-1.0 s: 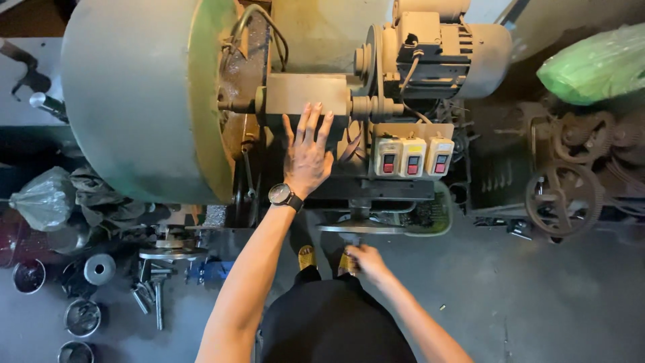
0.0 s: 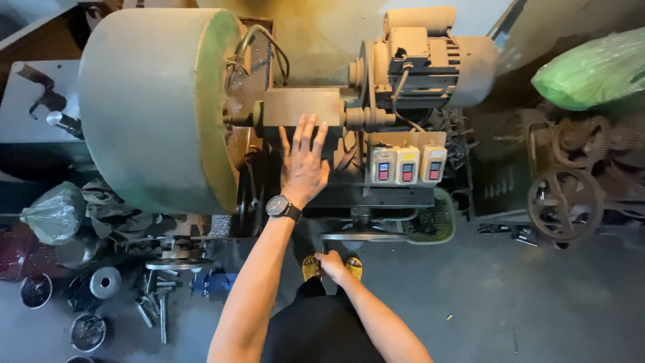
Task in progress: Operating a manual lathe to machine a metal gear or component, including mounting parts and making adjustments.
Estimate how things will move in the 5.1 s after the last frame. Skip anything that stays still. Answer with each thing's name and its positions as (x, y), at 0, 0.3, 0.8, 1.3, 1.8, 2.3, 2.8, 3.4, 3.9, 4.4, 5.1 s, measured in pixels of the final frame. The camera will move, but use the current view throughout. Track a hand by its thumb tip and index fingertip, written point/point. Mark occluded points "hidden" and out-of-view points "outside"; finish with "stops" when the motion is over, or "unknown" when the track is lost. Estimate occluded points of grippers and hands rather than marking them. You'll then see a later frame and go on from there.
right hand: (316, 252)/(319, 258) (356, 253)/(355, 259) (393, 247)/(397, 251) (313, 251)/(315, 260) (387, 245)/(387, 249) (352, 251)/(353, 255) (335, 255)/(335, 259) (393, 246)/(396, 252) (322, 254)/(326, 264) (391, 251)/(392, 258) (312, 258)/(315, 266)

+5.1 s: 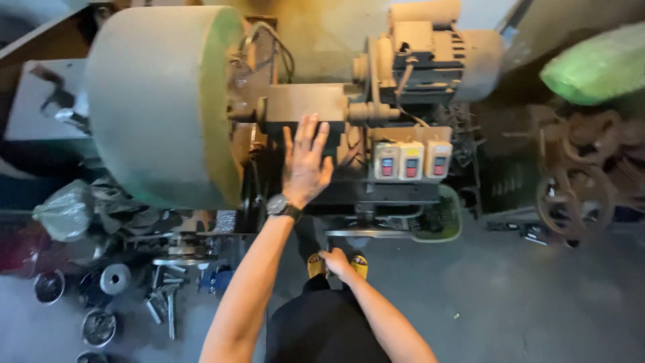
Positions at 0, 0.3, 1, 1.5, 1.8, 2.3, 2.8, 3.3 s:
metal handwheel with crank handle: (369, 234) (362, 229) (360, 206) (360, 206) (360, 206) (360, 206) (357, 261) (340, 256)
left hand: (326, 160)/(325, 126) (341, 213)/(341, 193) (363, 204)/(365, 170) (378, 165)/(384, 131) (384, 168)/(383, 131) (343, 200)/(342, 181) (282, 266)/(272, 243) (313, 265)/(312, 254)
right hand: (319, 251)/(323, 259) (339, 252)/(339, 252) (400, 200)/(412, 180) (404, 167)/(412, 132) (399, 166)/(411, 132) (406, 215)/(413, 206) (337, 263)/(342, 260) (374, 279)/(372, 278)

